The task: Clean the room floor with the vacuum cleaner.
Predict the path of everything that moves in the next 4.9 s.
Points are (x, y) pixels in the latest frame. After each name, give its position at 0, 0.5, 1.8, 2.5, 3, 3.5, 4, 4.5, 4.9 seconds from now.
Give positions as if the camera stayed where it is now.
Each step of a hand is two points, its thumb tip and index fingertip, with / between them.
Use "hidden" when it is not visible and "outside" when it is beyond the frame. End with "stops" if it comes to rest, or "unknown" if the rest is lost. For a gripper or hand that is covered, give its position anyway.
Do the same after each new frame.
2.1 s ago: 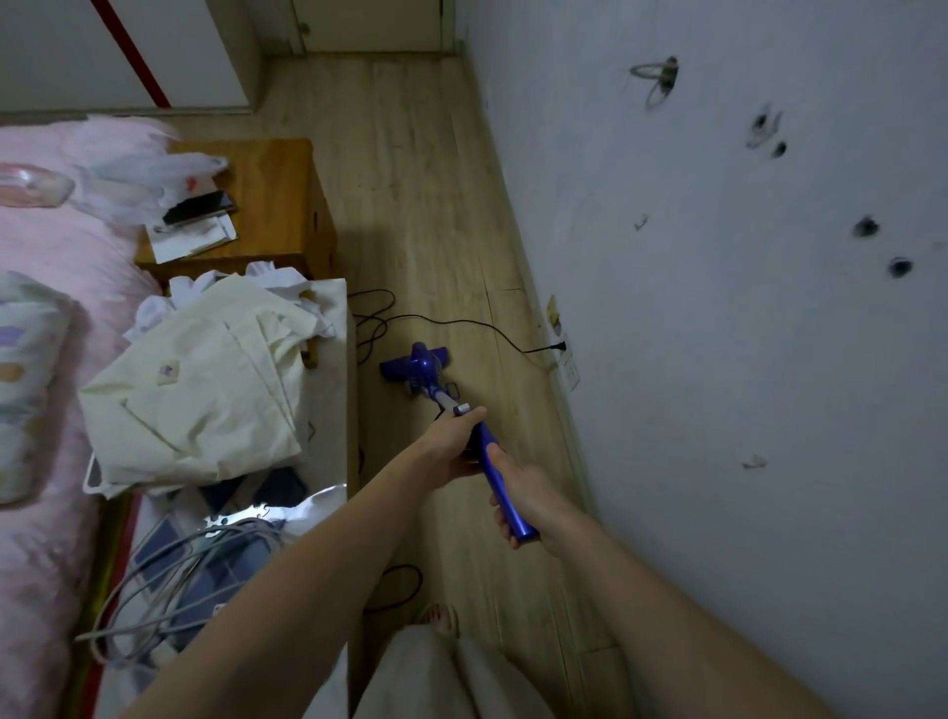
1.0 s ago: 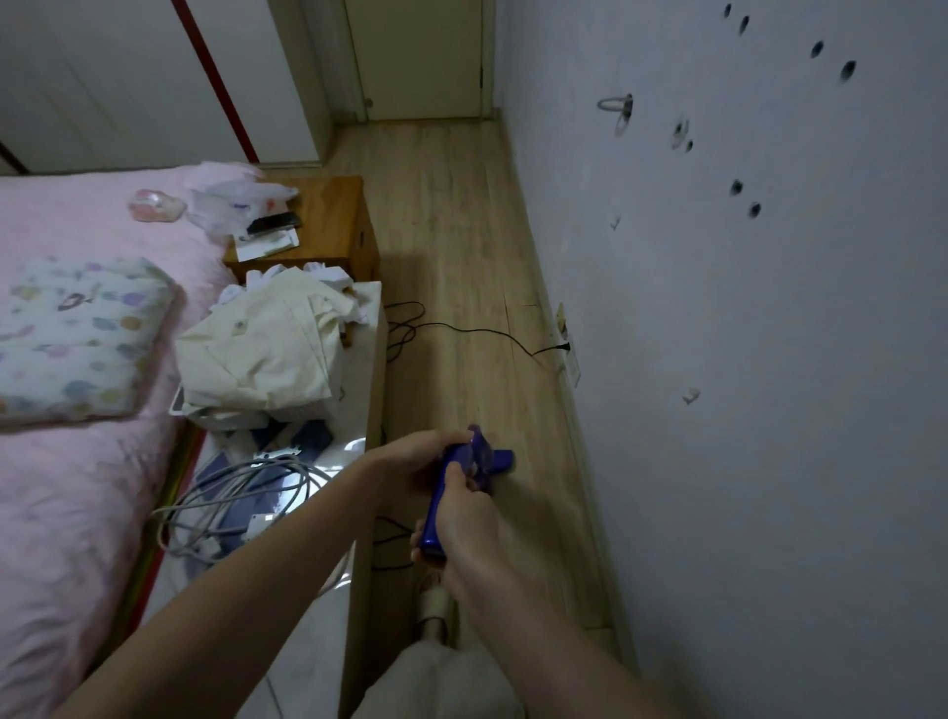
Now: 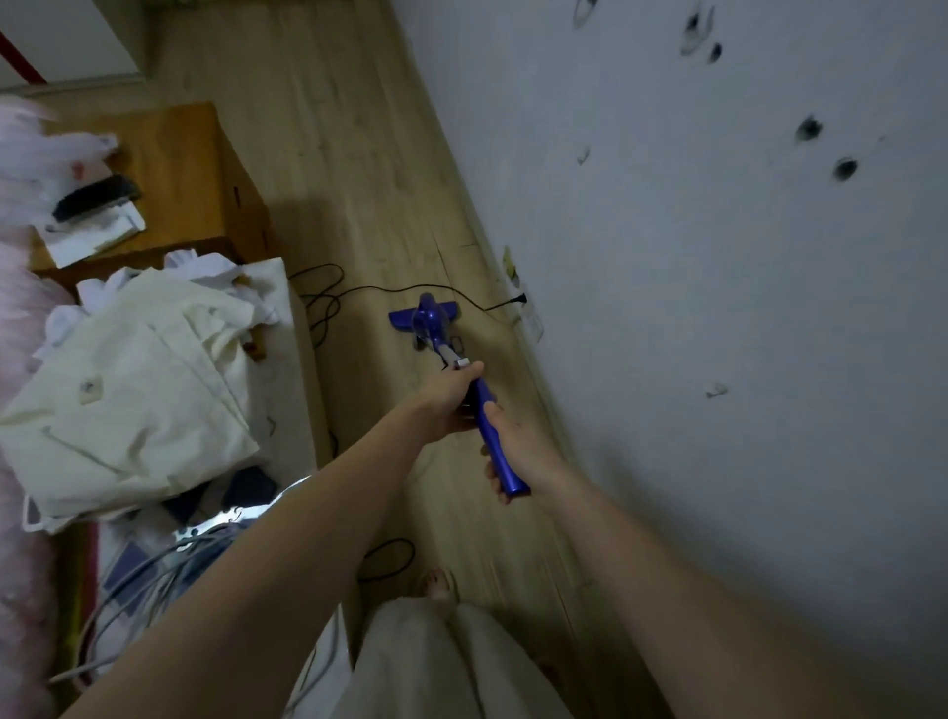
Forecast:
blue stick vacuum cleaner: (453, 360) (494, 394) (561, 526) (534, 390) (531, 402) (514, 351) (508, 347) (636, 435) (563, 401)
left hand: (484, 368)/(487, 382) (538, 403)/(533, 413) (581, 528)/(567, 538) (564, 399)/(565, 420) (550, 388)/(550, 412) (538, 363)/(539, 380) (542, 360)/(537, 379) (622, 412)/(638, 431) (590, 399)/(583, 413)
right hand: (487, 400)/(483, 449) (546, 432)/(549, 475) (585, 595)/(569, 639) (568, 439)/(553, 481) (546, 432)/(534, 474) (539, 401)/(526, 446) (546, 390)/(540, 440) (672, 424)/(692, 485) (612, 430)/(615, 471)

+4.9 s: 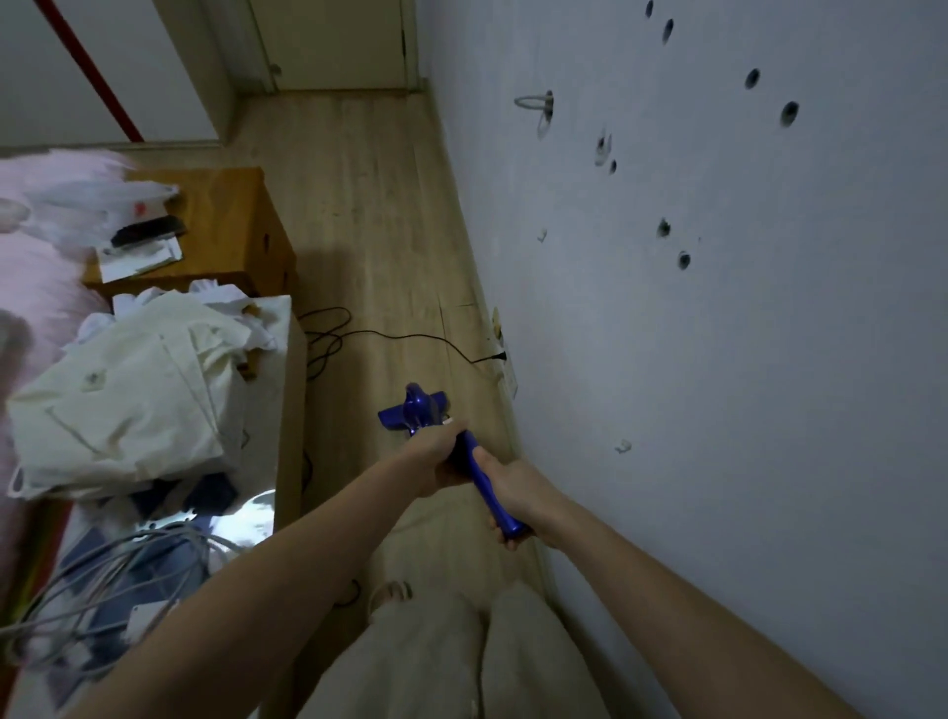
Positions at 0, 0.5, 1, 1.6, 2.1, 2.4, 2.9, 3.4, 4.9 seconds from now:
blue stick vacuum cleaner: (449, 424) (407, 343) (388, 323) (407, 318) (410, 349) (378, 352) (351, 309) (331, 279) (422, 187)
left hand: (475, 426)/(473, 440) (437, 341)/(438, 357) (408, 323)/(411, 340) (433, 319)/(432, 331) (442, 351)/(444, 362) (407, 362)/(410, 372) (379, 311)/(386, 330) (365, 288)/(361, 292) (442, 197)/(444, 210)
right hand: (476, 449)/(484, 490) (435, 361)/(439, 403) (405, 335)/(414, 371) (435, 333)/(444, 372) (448, 357)/(463, 399) (409, 380)/(417, 415) (380, 318)/(387, 358) (346, 293)/(357, 325) (438, 199)/(440, 225)

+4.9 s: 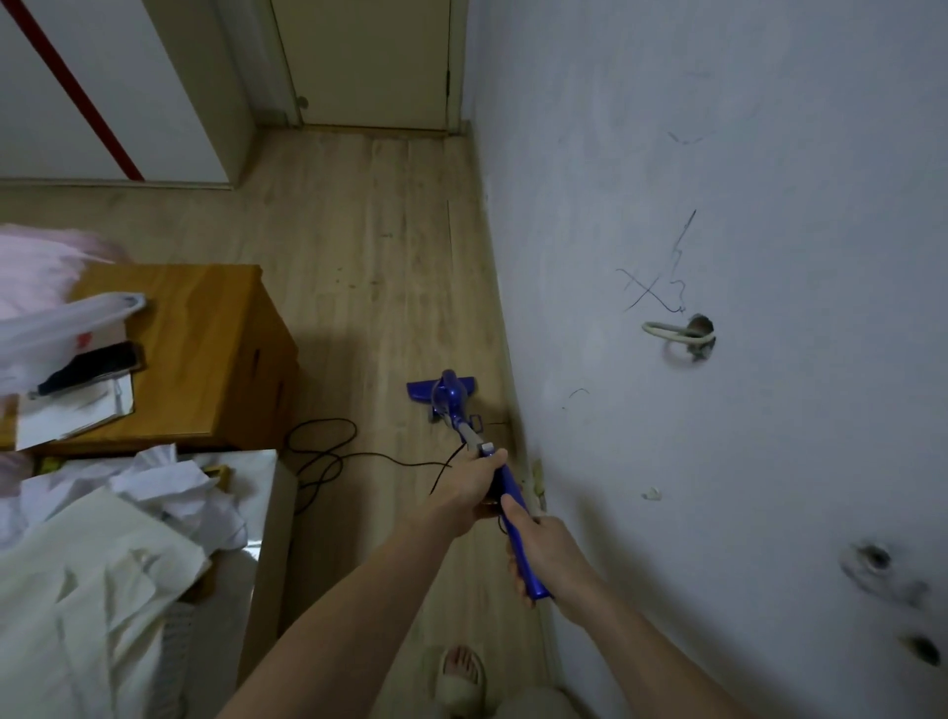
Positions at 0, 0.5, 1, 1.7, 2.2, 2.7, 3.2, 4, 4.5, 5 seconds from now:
blue stick vacuum cleaner: (476, 440) (461, 552) (463, 461) (426, 373) (408, 391) (402, 406) (409, 400) (441, 421) (453, 457) (455, 441)
black power cord: (341, 457) (341, 457) (341, 457) (341, 457) (341, 457) (340, 464) (362, 485) (427, 563) (427, 572) (394, 645)
left hand: (505, 454)/(505, 459) (493, 565)/(495, 568) (484, 487)/(485, 481) (378, 464)/(378, 457) (365, 459)/(360, 451) (339, 474)/(331, 466) (358, 488)/(361, 486) (422, 579)/(431, 581) (426, 583)/(427, 580) (449, 483)/(459, 496)
right hand: (503, 493)/(503, 542) (482, 625)/(474, 695) (476, 525)/(472, 574) (424, 439)/(426, 460) (395, 449)/(395, 458) (389, 458)/(390, 464) (405, 450)/(404, 460) (450, 484)/(453, 503) (459, 533)/(461, 549) (465, 516)/(461, 547)

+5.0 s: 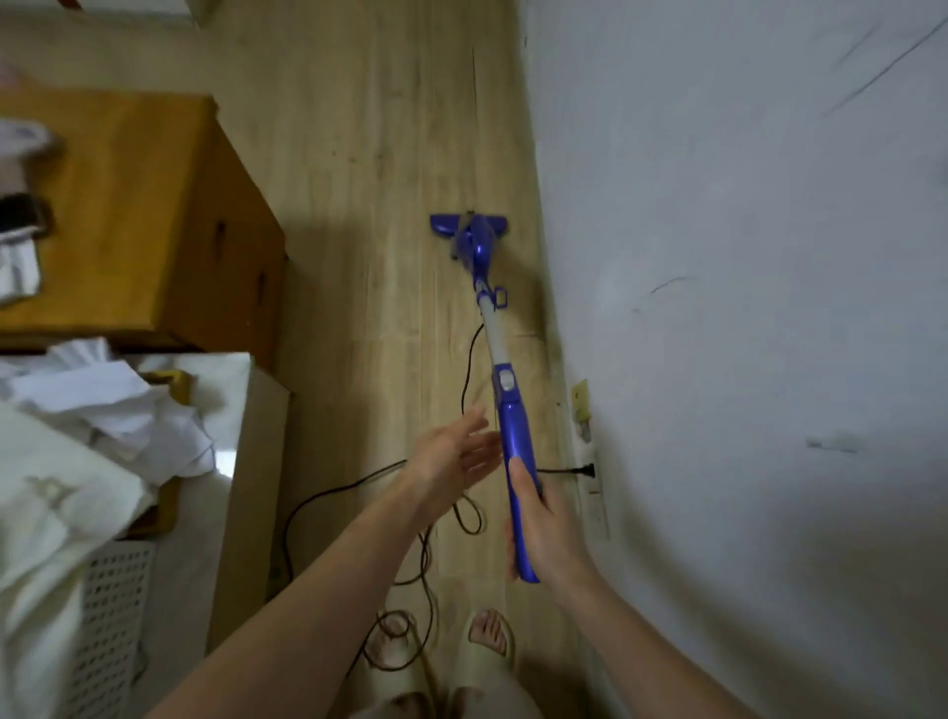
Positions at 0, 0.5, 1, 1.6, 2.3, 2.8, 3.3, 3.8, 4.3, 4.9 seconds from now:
blue stick vacuum cleaner: (496, 344) (548, 525) outside (474, 583) (535, 382) (445, 694) outside (552, 417) (536, 308) (421, 527)
left hand: (484, 408)/(498, 426) (608, 600)/(588, 593) outside (503, 625)/(494, 651) (563, 409)/(554, 437) outside outside (598, 460)/(606, 488) (567, 349)/(568, 368) (490, 558)/(488, 558)
right hand: (511, 458)/(501, 502) (604, 709)/outside outside outside (525, 471)/(479, 579) outside outside (594, 523)/(560, 631) (558, 396)/(544, 486) (476, 671)/outside

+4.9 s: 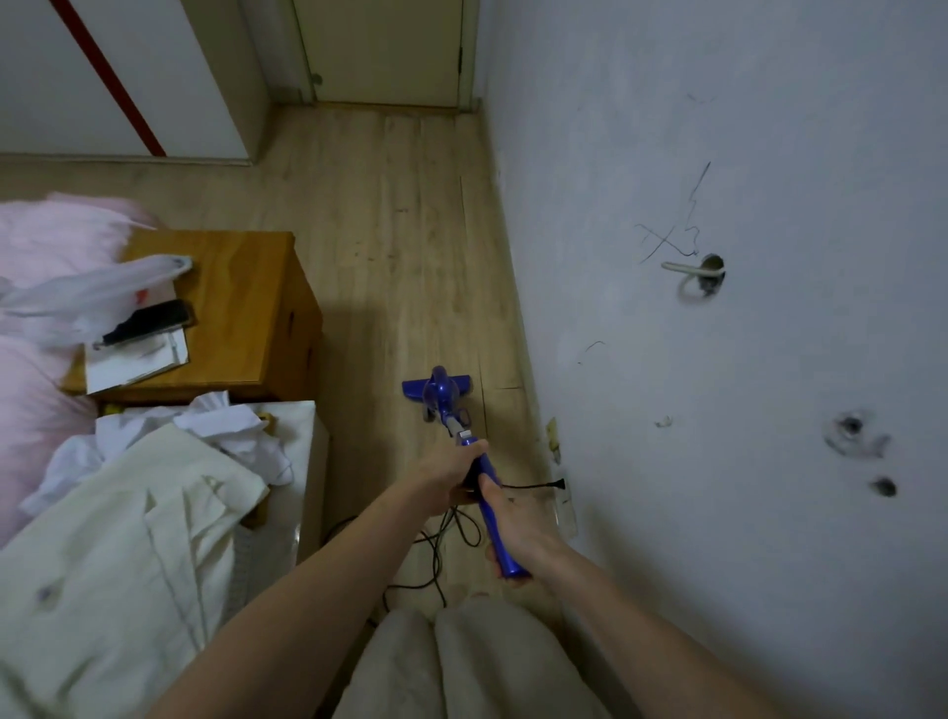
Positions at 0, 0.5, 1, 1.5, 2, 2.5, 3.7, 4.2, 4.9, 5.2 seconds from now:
blue stick vacuum cleaner: (462, 434) (421, 567) (411, 489) (413, 542) (388, 517) (400, 487) (316, 527) (324, 502) (311, 510) (327, 427)
left hand: (487, 447)/(487, 455) (457, 580)/(455, 583) (443, 507)/(443, 520) (458, 555)/(460, 561) (421, 519)/(421, 527) (436, 490)/(432, 497) (339, 528)/(352, 547) (349, 513)/(356, 526) (340, 504)/(348, 521) (346, 434)/(354, 451)
right hand: (485, 471)/(483, 517) (453, 626)/(458, 685) (436, 542)/(435, 588) (464, 598)/(478, 644) (424, 556)/(441, 593) (436, 517)/(451, 565) (320, 583)/(320, 647) (330, 553)/(346, 587) (311, 552)/(328, 580) (332, 463)/(331, 513)

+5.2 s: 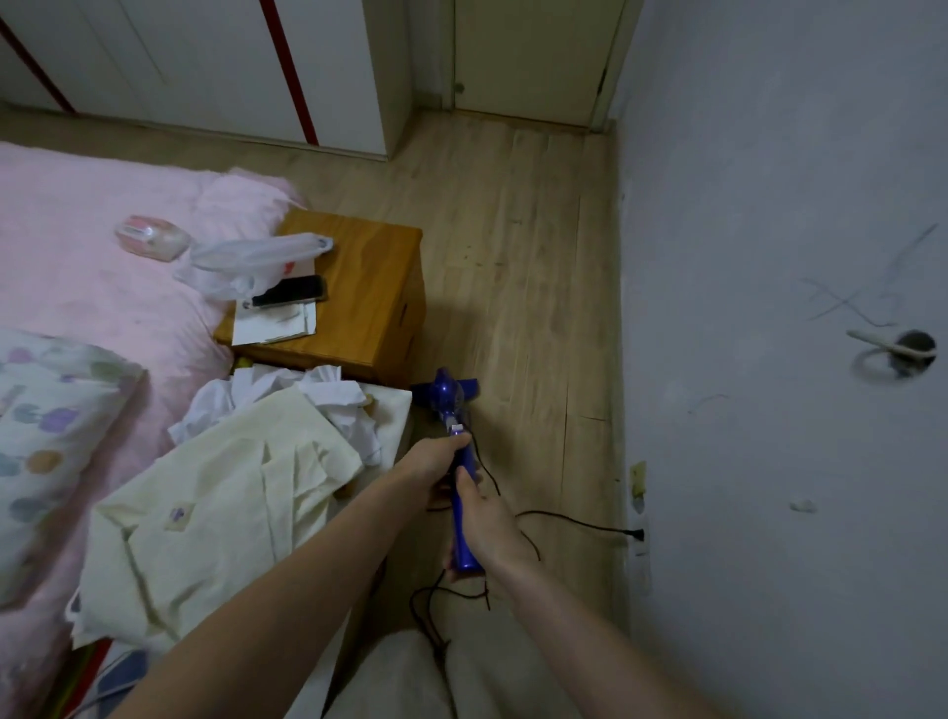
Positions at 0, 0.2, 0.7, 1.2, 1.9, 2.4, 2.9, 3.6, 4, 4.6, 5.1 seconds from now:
blue stick vacuum cleaner: (456, 428) (477, 376) (539, 366) (517, 430) (530, 373) (525, 331) (563, 350) (581, 437) (595, 394) (606, 326) (617, 341)
left hand: (472, 440)/(474, 457) (489, 389)/(492, 410) (558, 374)/(552, 391) (533, 436)/(524, 458) (559, 377)/(552, 391) (546, 342)/(546, 356) (587, 361)/(583, 372) (610, 442)/(593, 455) (620, 406)/(614, 424) (620, 346)/(623, 356) (642, 356)/(637, 371)
right hand: (461, 466)/(448, 513) (483, 414)/(475, 458) (563, 391)/(562, 435) (516, 459)/(503, 507) (552, 393)/(549, 443) (545, 356)/(540, 396) (592, 368)/(598, 413) (596, 452)/(578, 500) (612, 420)/(600, 462) (621, 358)/(614, 395) (641, 367)/(626, 411)

